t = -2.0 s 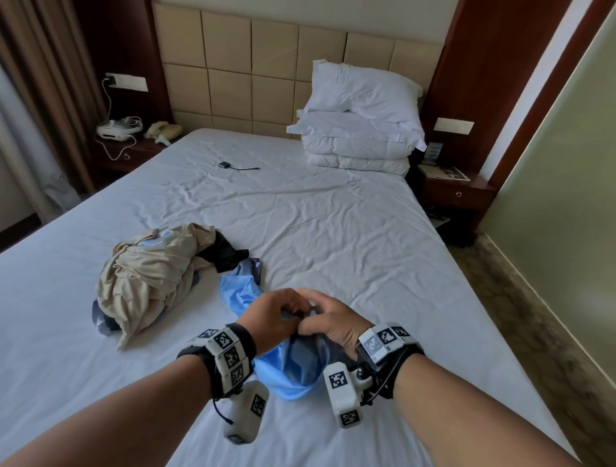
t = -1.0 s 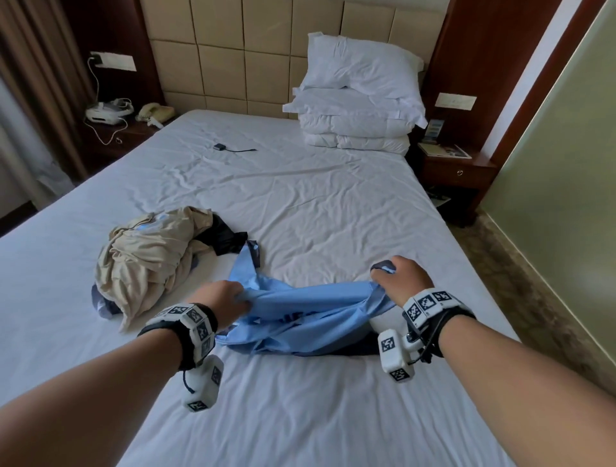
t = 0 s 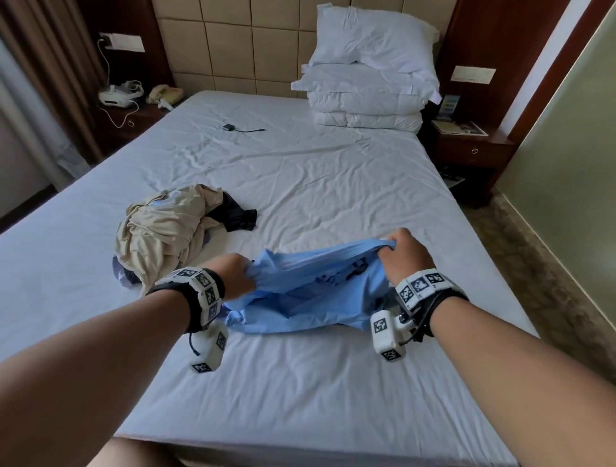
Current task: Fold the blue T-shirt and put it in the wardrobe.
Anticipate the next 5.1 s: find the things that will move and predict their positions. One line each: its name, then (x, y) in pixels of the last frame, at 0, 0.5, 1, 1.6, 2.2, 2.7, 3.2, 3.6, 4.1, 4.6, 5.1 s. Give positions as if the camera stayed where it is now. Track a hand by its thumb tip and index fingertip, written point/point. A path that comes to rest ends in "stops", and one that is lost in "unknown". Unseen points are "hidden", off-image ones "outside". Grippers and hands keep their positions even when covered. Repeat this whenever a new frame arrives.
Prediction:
blue printed T-shirt: (308, 292) (311, 281) (314, 269) (317, 265) (316, 277) (313, 269) (325, 269) (328, 271) (327, 269) (328, 276) (329, 281)
left hand: (249, 282)/(242, 284) (270, 218)/(272, 224) (268, 190)/(264, 199) (261, 212)/(256, 210) (267, 242)/(264, 236) (285, 301)/(291, 286) (265, 276)/(265, 272) (321, 309)/(320, 315) (325, 334)/(326, 308) (290, 360)/(280, 357) (297, 365)/(301, 338)
right hand: (386, 246)/(390, 246) (404, 234)/(400, 242) (428, 203)/(422, 207) (391, 202)/(397, 212) (325, 253)/(325, 245) (318, 315)/(306, 306) (408, 308)/(405, 302) (352, 317)/(347, 306) (314, 322)/(318, 328) (352, 343)/(348, 320) (348, 350)/(346, 315)

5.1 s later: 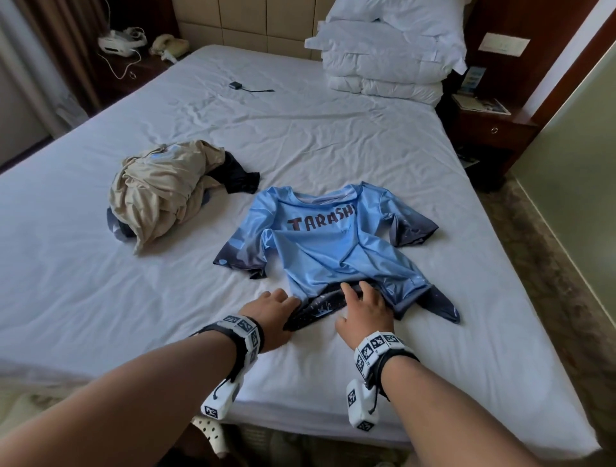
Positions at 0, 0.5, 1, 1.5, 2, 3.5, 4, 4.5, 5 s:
blue printed T-shirt: (329, 248) (330, 256) (326, 267) (327, 272) (331, 271) (330, 292) (330, 290) (325, 287) (327, 284)
left hand: (291, 329)/(297, 304) (244, 331)/(237, 329) (244, 337)/(261, 327) (249, 348)/(259, 332) (256, 338)/(267, 341) (232, 255)/(217, 246) (173, 214)/(176, 213) (181, 201)/(173, 212) (170, 208)/(165, 208)
right hand: (343, 319)/(345, 285) (365, 323)/(358, 315) (316, 364)/(327, 340) (421, 335)/(424, 313) (443, 355)/(440, 345) (274, 246)/(276, 252) (264, 220)/(265, 206) (265, 195)/(271, 188) (279, 181)/(278, 185)

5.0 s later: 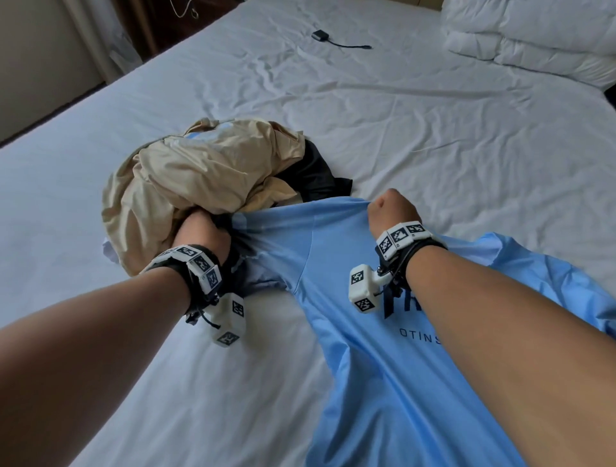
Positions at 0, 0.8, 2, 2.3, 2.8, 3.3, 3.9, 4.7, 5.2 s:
blue printed T-shirt: (424, 361) (420, 373) (393, 358) (393, 358) (375, 356) (416, 360) (418, 370) (431, 382) (461, 441)
left hand: (220, 227)/(213, 225) (245, 252)/(227, 222) (337, 429)/(317, 419) (485, 398)/(488, 404) outside/(615, 370) outside (586, 353)/(593, 347) (540, 401)/(529, 347) outside/(482, 465)
right hand: (386, 203)/(382, 209) (310, 303)/(324, 263) (521, 438)/(513, 393) (592, 422)/(585, 394) outside outside outside outside outside

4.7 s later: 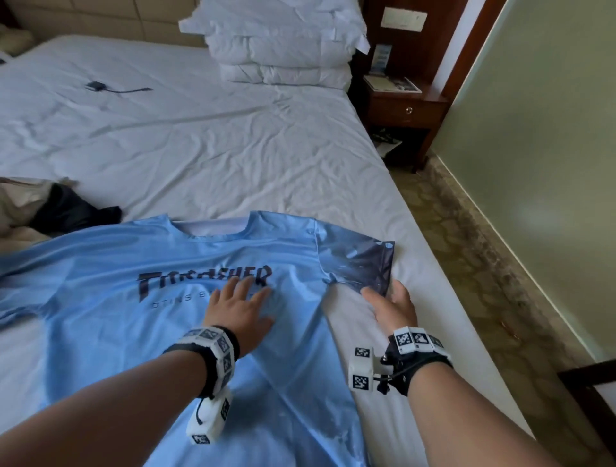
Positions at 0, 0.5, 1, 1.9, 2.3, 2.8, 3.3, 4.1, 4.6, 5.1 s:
blue printed T-shirt: (197, 342) (189, 370) (205, 356) (212, 332) (219, 328) (229, 332) (225, 332) (225, 332) (214, 311) (226, 296)
left hand: (273, 317)/(268, 283) (213, 435)/(221, 381) outside/(89, 462) outside outside outside (139, 466)/(138, 413) (218, 263)/(222, 257) (252, 225)/(251, 225) (287, 228)/(288, 222)
right hand: (362, 289)/(374, 283) (334, 451)/(345, 403) outside/(337, 437) outside/(395, 449) outside/(407, 458) outside/(389, 453) (284, 415)/(290, 372) (317, 249)/(326, 232) (325, 217)/(322, 222) (361, 226)/(364, 217)

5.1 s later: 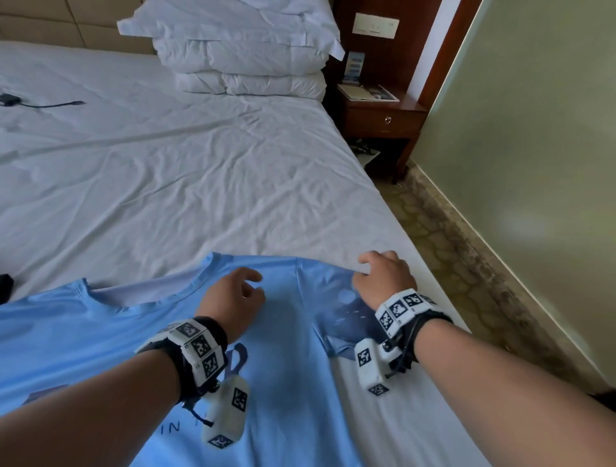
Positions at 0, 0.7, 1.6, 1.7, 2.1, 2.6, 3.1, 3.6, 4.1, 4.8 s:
blue printed T-shirt: (173, 414) (203, 414) outside outside outside outside outside outside outside outside
left hand: (263, 289)/(263, 280) (402, 368)/(391, 354) (271, 396)/(259, 414) (252, 401)/(246, 415) (120, 432)/(132, 409) outside outside outside outside outside
right hand: (360, 274)/(362, 259) (391, 286)/(389, 298) (248, 268)/(254, 271) (233, 279)/(237, 279) (173, 396)/(169, 400) outside outside outside outside outside

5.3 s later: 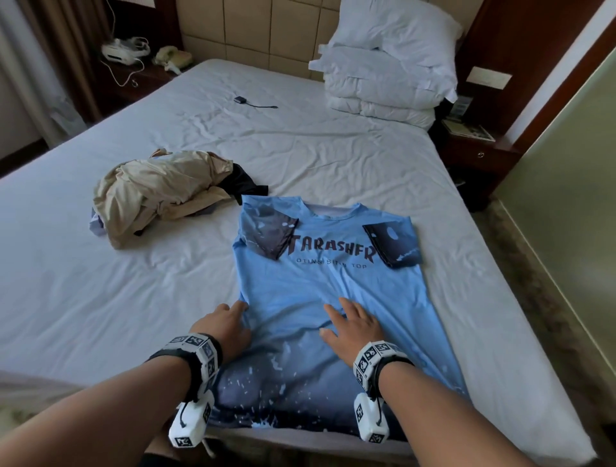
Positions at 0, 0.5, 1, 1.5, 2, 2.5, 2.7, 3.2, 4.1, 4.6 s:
blue printed T-shirt: (332, 303) (332, 303) (328, 306) (330, 310) (331, 302) (328, 285) (328, 283) (328, 283) (328, 270) (321, 268)
left hand: (249, 328)/(247, 303) (248, 380)/(246, 328) (215, 409)/(245, 345) (192, 396)/(226, 350) (222, 346)/(230, 345) (213, 315)/(231, 293) (216, 293)/(224, 285) (215, 282)/(229, 259) (233, 202)/(230, 213) (244, 183)/(238, 202)
right hand: (324, 329)/(328, 302) (400, 380)/(403, 351) (456, 437)/(480, 427) (478, 455)/(495, 451) (493, 368)/(489, 371) (485, 346)/(468, 321) (472, 329)/(466, 319) (465, 296)/(459, 310) (443, 240)/(441, 257) (413, 213)/(413, 228)

